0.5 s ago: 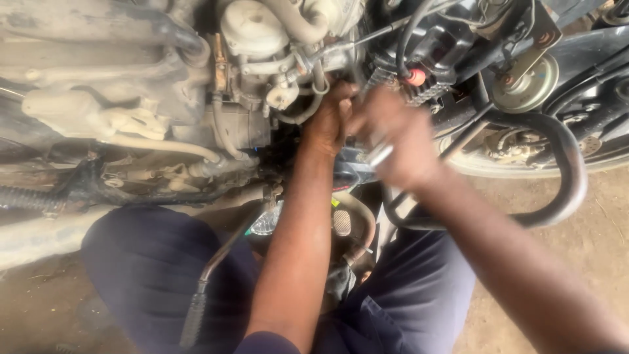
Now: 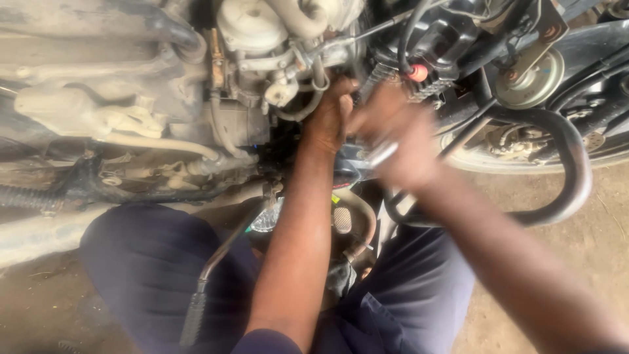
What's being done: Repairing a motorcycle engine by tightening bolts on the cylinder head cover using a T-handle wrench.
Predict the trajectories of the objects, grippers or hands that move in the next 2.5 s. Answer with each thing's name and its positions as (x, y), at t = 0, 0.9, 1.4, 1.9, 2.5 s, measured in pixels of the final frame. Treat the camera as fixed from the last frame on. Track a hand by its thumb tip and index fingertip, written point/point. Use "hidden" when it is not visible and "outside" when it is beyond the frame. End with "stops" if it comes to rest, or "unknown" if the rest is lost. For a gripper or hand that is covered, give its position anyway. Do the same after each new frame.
metal T-handle wrench: (374, 136) (367, 124) (422, 55) (411, 97) (439, 153)
left hand: (347, 89)/(346, 71) (349, 79)/(353, 83) (351, 84)/(344, 58) (355, 90)/(347, 80) (353, 118)/(334, 70)
right hand: (363, 113)/(360, 114) (342, 110)/(353, 118) (373, 45)/(384, 66) (384, 66)/(388, 103) (407, 118)/(406, 151)

